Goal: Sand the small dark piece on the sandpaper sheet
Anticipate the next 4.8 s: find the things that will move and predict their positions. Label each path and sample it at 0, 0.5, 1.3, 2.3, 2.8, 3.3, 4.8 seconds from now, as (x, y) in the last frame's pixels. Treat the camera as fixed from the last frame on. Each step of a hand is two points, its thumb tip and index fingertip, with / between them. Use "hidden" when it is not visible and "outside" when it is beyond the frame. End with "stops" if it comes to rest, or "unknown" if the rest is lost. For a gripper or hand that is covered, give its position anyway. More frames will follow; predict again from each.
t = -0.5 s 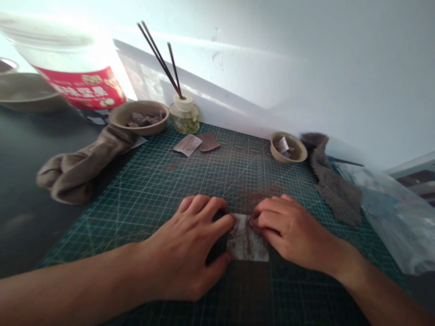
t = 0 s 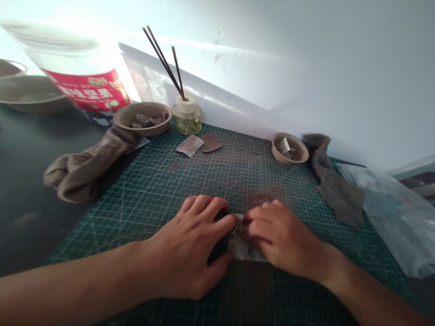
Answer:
small dark piece: (245, 229) (242, 250) (251, 250) (248, 223) (241, 259) (257, 232) (254, 225)

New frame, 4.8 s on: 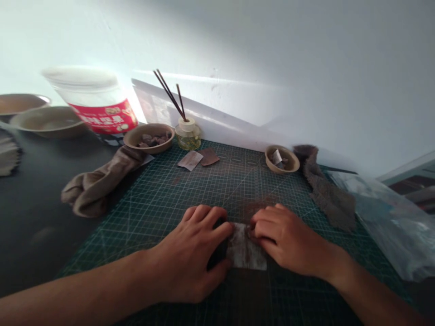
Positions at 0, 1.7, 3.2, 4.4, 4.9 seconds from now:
small dark piece: (251, 233) (276, 181) (275, 187) (265, 194) (240, 226)
light brown cloth: (100, 182) (100, 182) (100, 182) hidden (199, 212)
left hand: (224, 262)/(233, 240) (268, 184)/(277, 179) (267, 190)/(276, 189) unknown

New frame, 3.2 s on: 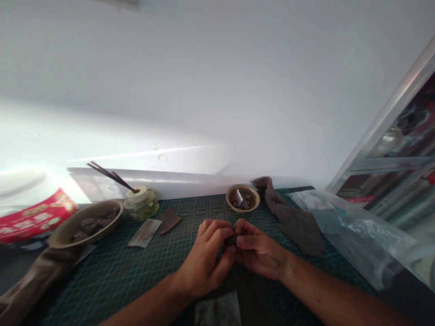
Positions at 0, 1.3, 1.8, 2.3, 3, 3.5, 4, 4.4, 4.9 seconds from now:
small dark piece: (235, 240) (225, 254) outside (173, 298) (172, 265) stops
light brown cloth: (34, 285) hidden (154, 319) (174, 302) (163, 315) (159, 311) (164, 307) (162, 306) (164, 312)
right hand: (238, 243)/(240, 235) (229, 255)/(230, 246) outside (177, 272)/(172, 278) (176, 269)/(168, 264) (173, 272)/(168, 270) (172, 279)/(164, 286) (175, 271)/(167, 272) (169, 279)/(159, 285)

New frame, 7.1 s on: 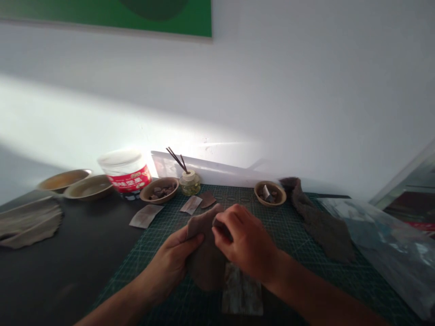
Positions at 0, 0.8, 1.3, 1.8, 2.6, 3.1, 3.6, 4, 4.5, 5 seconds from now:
small dark piece: (217, 225) (215, 229) (222, 216) (237, 204) (247, 276) (241, 285) (237, 298) (238, 285) (251, 294) (240, 266)
worn gray sandpaper sheet: (243, 290) (243, 290) (243, 290) (243, 290) (242, 290) (234, 287) (232, 285) (232, 288) (238, 286) (239, 287)
light brown cloth: (206, 250) (205, 252) (208, 253) (192, 225) (179, 223) stops
left hand: (207, 236)/(213, 215) (209, 237)/(216, 219) (208, 236)/(215, 216) (194, 216)/(196, 203) (224, 280)/(237, 266) (223, 301)/(235, 274) (222, 304)/(227, 283) (222, 308)/(225, 291) (222, 309)/(227, 286) (223, 309)/(227, 283)
right hand: (217, 228)/(216, 227) (218, 231)/(218, 230) (221, 222)/(222, 224) (241, 202)/(235, 203) (253, 287)/(246, 275) (247, 292)/(240, 286) (245, 302)/(240, 308) (248, 290)/(248, 295) (253, 296)/(255, 303) (249, 277)/(251, 288)

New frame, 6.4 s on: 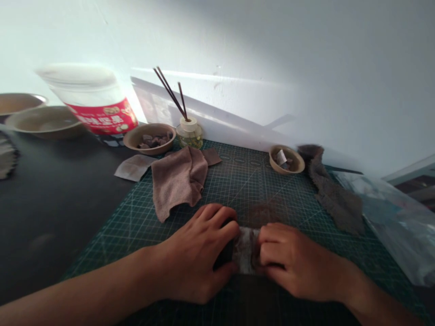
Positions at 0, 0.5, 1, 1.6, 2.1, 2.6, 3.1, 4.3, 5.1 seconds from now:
small dark piece: (256, 260) (255, 226) (244, 248) (253, 260) (261, 233) (246, 256) (259, 251) (261, 232) (241, 261)
worn gray sandpaper sheet: (249, 251) (251, 249) (243, 251) (246, 251) (252, 250) (244, 249) (251, 252) (252, 250) (241, 247)
left hand: (229, 265)/(233, 245) (229, 264)/(235, 242) (230, 266)/(236, 242) (231, 266)/(238, 240) stops
right hand: (259, 256)/(265, 265) (260, 239)/(265, 249) (257, 249)/(261, 259) (260, 254)/(263, 265) (262, 245)/(267, 256) (259, 251)/(261, 263) (256, 251)/(260, 264) (260, 243)/(263, 254) (257, 257)/(258, 268)

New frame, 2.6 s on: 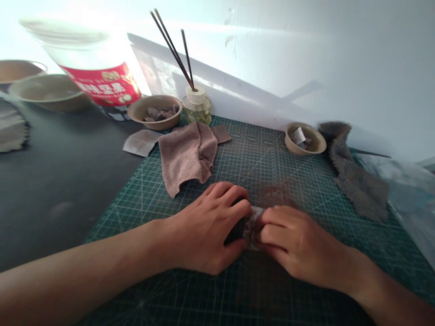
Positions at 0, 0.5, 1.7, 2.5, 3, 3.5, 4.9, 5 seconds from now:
small dark piece: (257, 235) (271, 231) (273, 213) (252, 240) (274, 233) (261, 217) (260, 247) (258, 234)
worn gray sandpaper sheet: (255, 229) (262, 232) (263, 230) (252, 227) (263, 231) (262, 231) (258, 230) (256, 229)
right hand: (270, 231)/(272, 243) (267, 231)/(272, 244) (271, 224)/(274, 234) (268, 237)/(270, 248) (271, 235)/(279, 245) (272, 221)/(275, 232) (272, 234)/(275, 247) (273, 229)/(274, 241)

